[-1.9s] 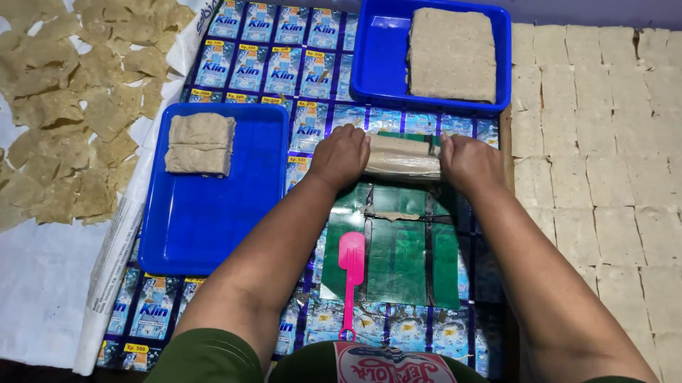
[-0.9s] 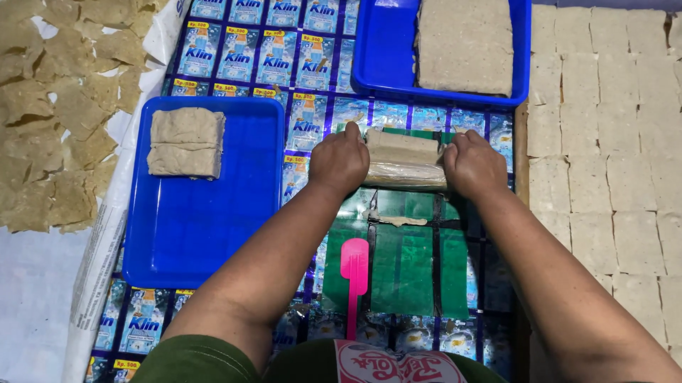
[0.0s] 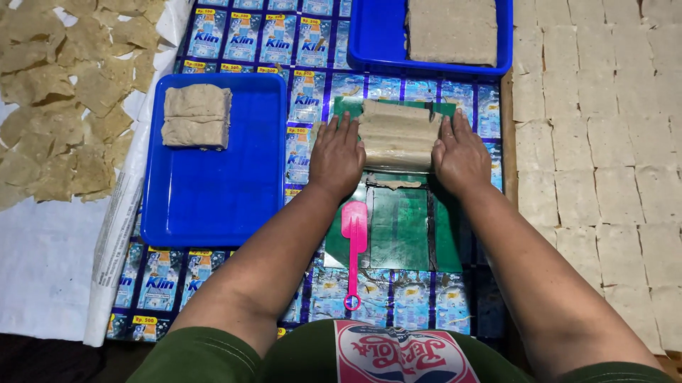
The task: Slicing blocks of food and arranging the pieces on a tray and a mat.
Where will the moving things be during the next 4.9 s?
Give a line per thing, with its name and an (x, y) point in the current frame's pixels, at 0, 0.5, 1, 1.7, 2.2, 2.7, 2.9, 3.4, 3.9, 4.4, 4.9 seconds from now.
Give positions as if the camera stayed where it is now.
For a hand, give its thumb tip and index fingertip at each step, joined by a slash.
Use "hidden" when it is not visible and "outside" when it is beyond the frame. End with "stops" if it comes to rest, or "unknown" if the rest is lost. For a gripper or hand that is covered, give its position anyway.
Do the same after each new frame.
plastic-wrapped rolling pin: (396, 159) (393, 140) (390, 137) (394, 155) (398, 171) (395, 158) (391, 142) (391, 132) (391, 160) (393, 171) (396, 134)
left hand: (361, 142)/(354, 119) (355, 109)/(352, 73) (350, 112)/(346, 76) (363, 148)/(356, 124) (363, 178)/(358, 149) (365, 131)/(356, 107) (362, 107)/(352, 78) (355, 89)/(343, 51) (361, 144)/(353, 119) (362, 173)/(354, 142) (366, 91)/(352, 57)
right hand: (440, 140)/(447, 116) (433, 112)/(437, 75) (425, 109)/(434, 72) (433, 142)/(447, 117) (434, 171)/(456, 140) (431, 136)/(449, 108) (428, 112)/(447, 78) (428, 89)/(445, 54) (427, 142)/(444, 114) (427, 169)/(451, 136) (427, 89)/(442, 57)

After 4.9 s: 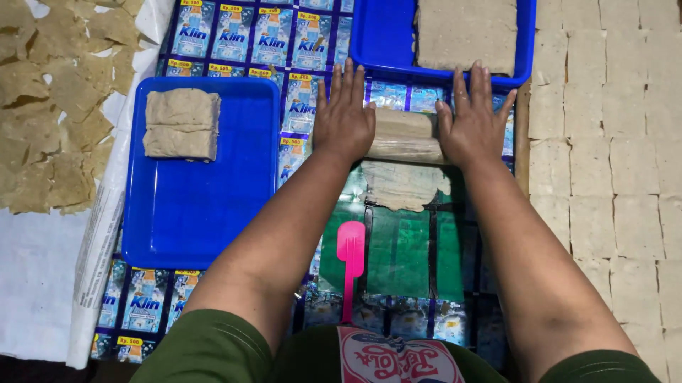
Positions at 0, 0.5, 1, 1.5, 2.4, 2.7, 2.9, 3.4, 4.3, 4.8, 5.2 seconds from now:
plastic-wrapped rolling pin: (403, 150) (399, 167) (406, 186) (407, 137) (394, 163) (396, 182) (398, 179) (395, 180) (398, 154) (400, 184) (401, 182)
left hand: (372, 104)/(359, 66) (366, 146)/(357, 113) (376, 199)/(369, 160) (371, 172)/(349, 145) (363, 182)/(346, 151) (376, 197)/(367, 165) (379, 163)/(368, 139) (372, 168)/(363, 141) (371, 124)/(359, 89) (371, 189)/(364, 159) (378, 171)/(371, 139)
right hand: (438, 104)/(456, 69) (432, 144)/(446, 111) (440, 189)/(470, 153) (384, 242)/(393, 201) (443, 178)/(445, 152) (426, 190)/(441, 156) (424, 170)/(447, 138) (423, 179)/(449, 145) (423, 123)/(439, 91) (430, 191)/(453, 158) (426, 175)/(454, 141)

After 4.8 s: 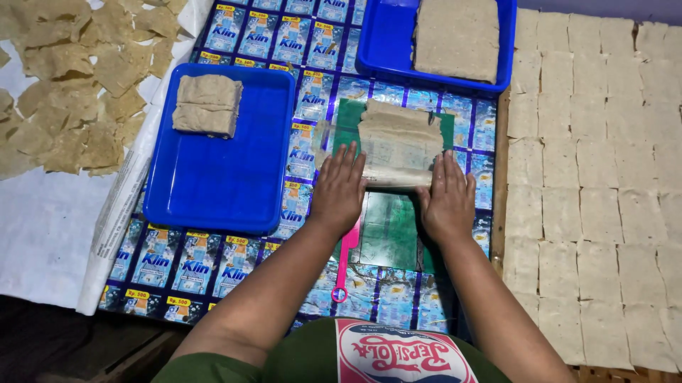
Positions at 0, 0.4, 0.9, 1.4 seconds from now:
plastic-wrapped rolling pin: (392, 178) (393, 176) (395, 134) (393, 131)
left hand: (366, 180)/(361, 152) (372, 162)/(368, 134) (373, 89)/(368, 55) (368, 82)/(362, 46)
right hand: (420, 187)/(441, 156) (417, 171)/(442, 141) (424, 98)/(439, 74) (421, 89)/(443, 64)

